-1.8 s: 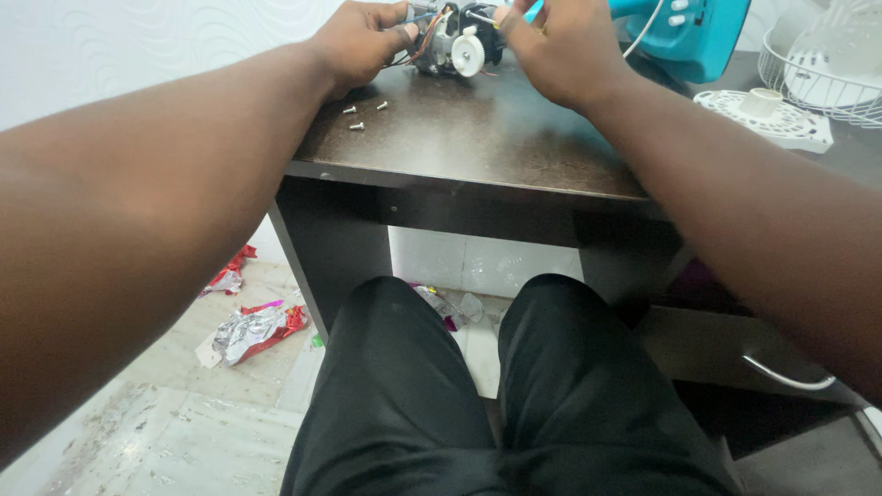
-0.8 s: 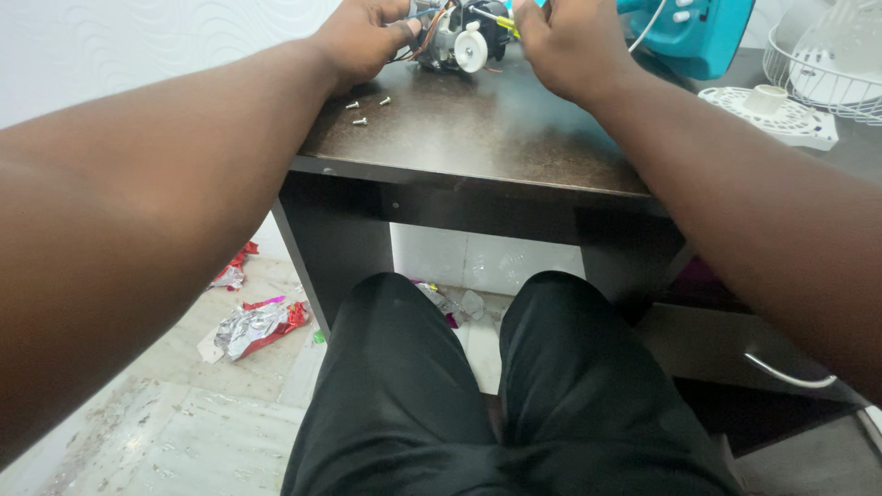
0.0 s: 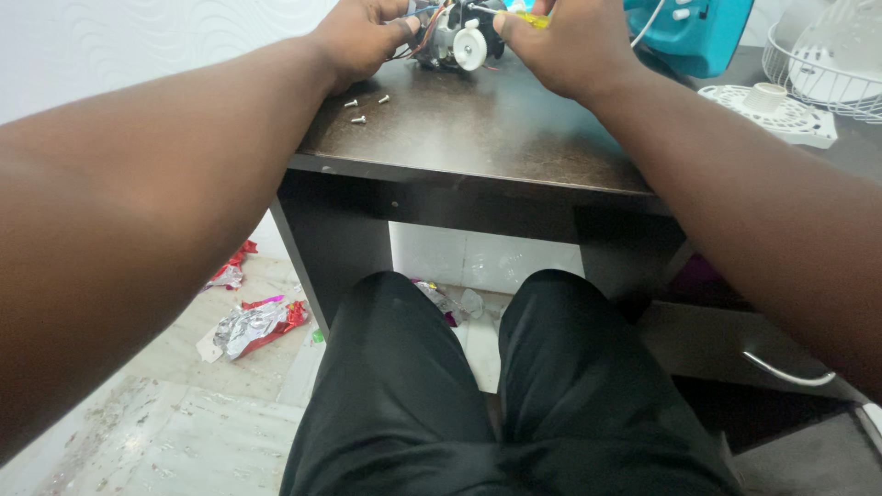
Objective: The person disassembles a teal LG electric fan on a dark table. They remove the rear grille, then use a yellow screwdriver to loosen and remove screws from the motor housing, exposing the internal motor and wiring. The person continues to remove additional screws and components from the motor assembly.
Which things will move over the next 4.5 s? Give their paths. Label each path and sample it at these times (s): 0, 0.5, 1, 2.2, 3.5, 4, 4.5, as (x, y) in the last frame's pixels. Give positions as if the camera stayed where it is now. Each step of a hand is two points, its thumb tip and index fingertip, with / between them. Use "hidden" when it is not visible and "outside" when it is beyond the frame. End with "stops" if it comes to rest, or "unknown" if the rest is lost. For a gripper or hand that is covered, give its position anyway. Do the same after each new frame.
right hand: (510, 28)/(545, 22) (507, 34)/(523, 8) (514, 32)/(542, 14) (519, 28)/(531, 13) (465, 18)/(478, 27) (471, 24)/(494, 26) (471, 22)/(489, 22)

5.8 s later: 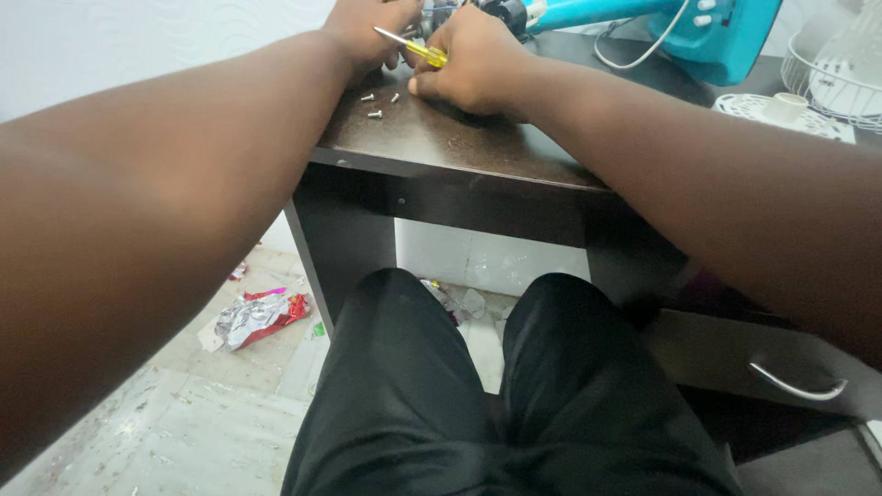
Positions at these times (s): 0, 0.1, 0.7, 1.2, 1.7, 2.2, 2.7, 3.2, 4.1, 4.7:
yellow screwdriver: (426, 52) (436, 48) (448, 55) (451, 61) (446, 63) (473, 16) outside (512, 41) (545, 11) (568, 73)
exposed motor of teal fan: (444, 17) (450, 16) (455, 20) (468, 9) (468, 9) (456, 29) (475, 33) stops
left hand: (425, 11)/(423, 28) (423, 5)/(424, 30) (411, 12)/(421, 17) (417, 12)/(421, 26) (420, 17)/(420, 30) (444, 14)/(433, 32) (435, 20)/(427, 25) (442, 15)/(432, 27) (435, 47)/(424, 19) (437, 35)/(423, 22)
right hand: (420, 90)/(434, 74) (426, 88)/(439, 77) (445, 86)/(455, 69) (444, 91)/(448, 82) (426, 98)/(441, 84) (477, 32)/(471, 43) (545, 18)/(559, 19) (512, 52)/(529, 47) (541, 34)/(547, 39) (546, 51)/(550, 63)

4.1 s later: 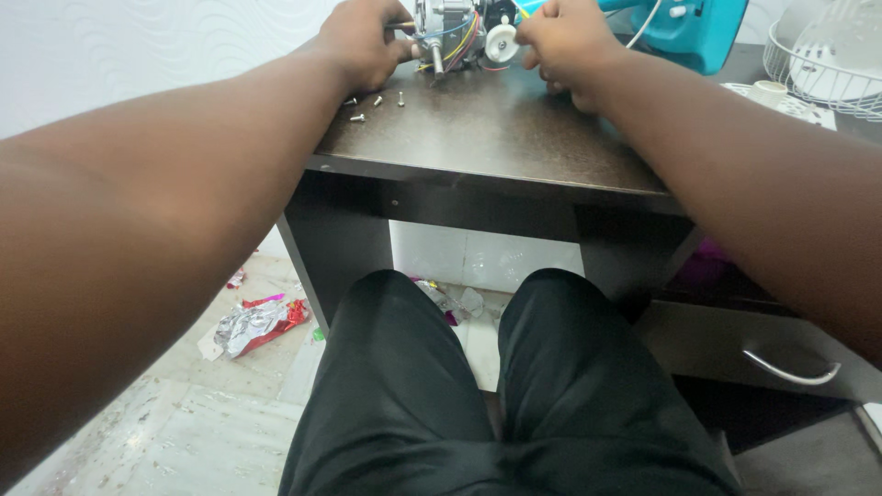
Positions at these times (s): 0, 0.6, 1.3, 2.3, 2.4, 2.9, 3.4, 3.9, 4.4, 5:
yellow screwdriver: (522, 12) (548, 73) (551, 67) (546, 57) (546, 57) (543, 58) (541, 52) (548, 54) (522, 42) (531, 50)
left hand: (416, 52)/(405, 26) (417, 41)/(403, 28) (414, 43)/outside (422, 44)/(413, 15) (421, 45)/(412, 16) (422, 56)/(413, 15) (423, 58)/(408, 22) (429, 56)/(410, 15) (431, 54)/(411, 20) (431, 56)/(408, 8)
right hand: (519, 35)/(526, 40) (524, 53)/(529, 64) (534, 50)/(527, 66) (540, 35)/(522, 59) (538, 36)/(524, 60) (535, 37)/(522, 61) (533, 29)/(520, 61) (539, 31)/(526, 61) (531, 45)/(538, 49) (527, 66)/(546, 60)

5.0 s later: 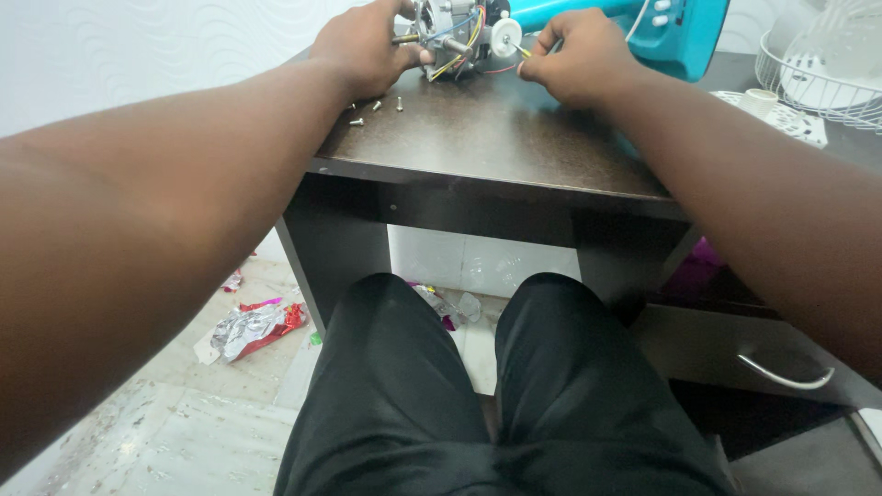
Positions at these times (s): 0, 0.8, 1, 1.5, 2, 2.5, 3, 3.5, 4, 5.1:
right hand: (523, 70)/(542, 64) (534, 60)/(532, 68) (534, 60)/(532, 67) (535, 51)/(553, 55) (533, 49)/(530, 69) (533, 53)/(547, 48) (534, 54)/(530, 72) (535, 56)/(529, 72) (533, 59)/(549, 51) (533, 57)/(539, 38)

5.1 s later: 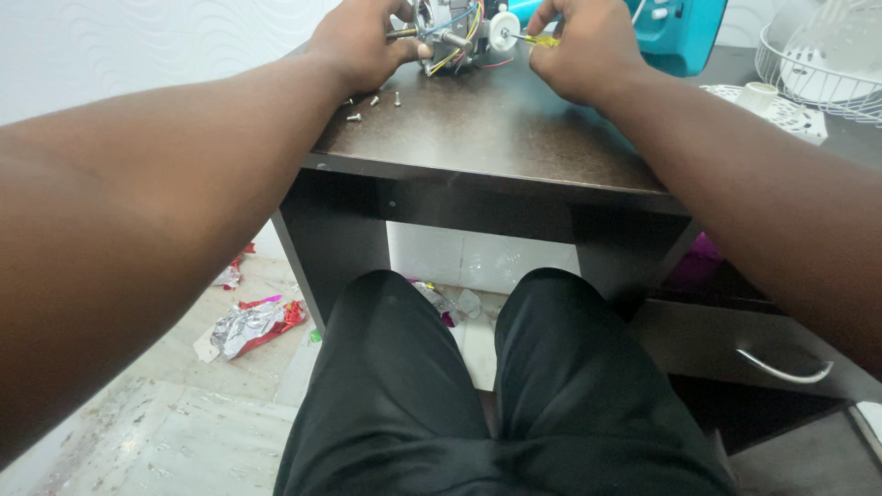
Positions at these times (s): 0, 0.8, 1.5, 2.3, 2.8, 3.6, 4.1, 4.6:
yellow screwdriver: (543, 41) (529, 41) (529, 43) (530, 50) (532, 50) (535, 8) (537, 7) (545, 11)
right hand: (533, 52)/(539, 33) (538, 43)/(545, 16) (532, 50)/(549, 23) (526, 63)/(540, 29) (534, 60)/(536, 36) (507, 34)/(515, 47) (505, 31)/(518, 42) (510, 37)/(520, 42)

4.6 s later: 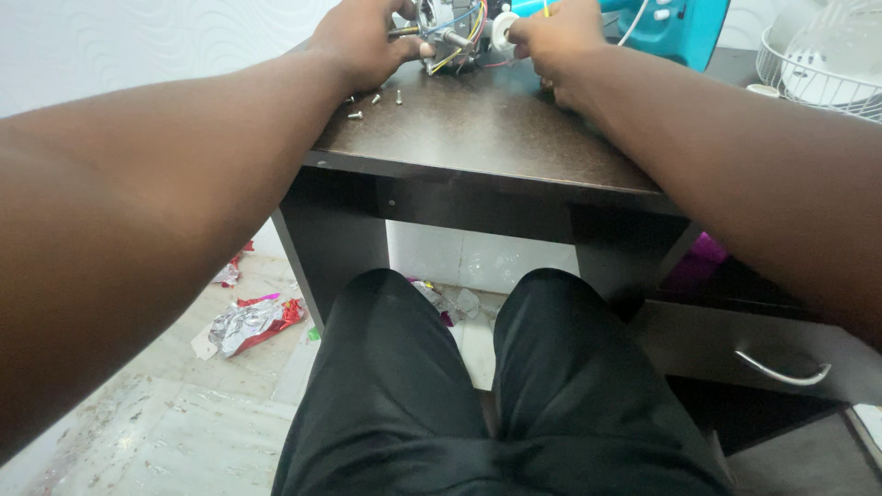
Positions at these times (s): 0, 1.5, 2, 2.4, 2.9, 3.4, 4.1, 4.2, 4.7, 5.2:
yellow screwdriver: (546, 10) (522, 63) (495, 77) (464, 81) (461, 83) (482, 106) (513, 69) (533, 63) (552, 11) (534, 13)
wide-headed silver screw: hidden (490, 66) (481, 82) (468, 87) (416, 102) stops
left hand: (428, 54)/(406, 17) (410, 43)/(394, 20) (413, 52)/(392, 10) (388, 3)/(389, 10) outside outside/(339, 4) outside/(353, 15) outside/(359, 16) (403, 11)/(398, 33) (402, 9)/(397, 38)
right hand: (510, 35)/(520, 40) (534, 66)/(527, 58) (507, 84)/(504, 75) (476, 90)/(478, 83) (466, 93)/(475, 85) (445, 104)/(464, 97) (467, 42)/(487, 49) (494, 26)/(509, 32) (520, 23)/(534, 31) (507, 39)/(511, 31)

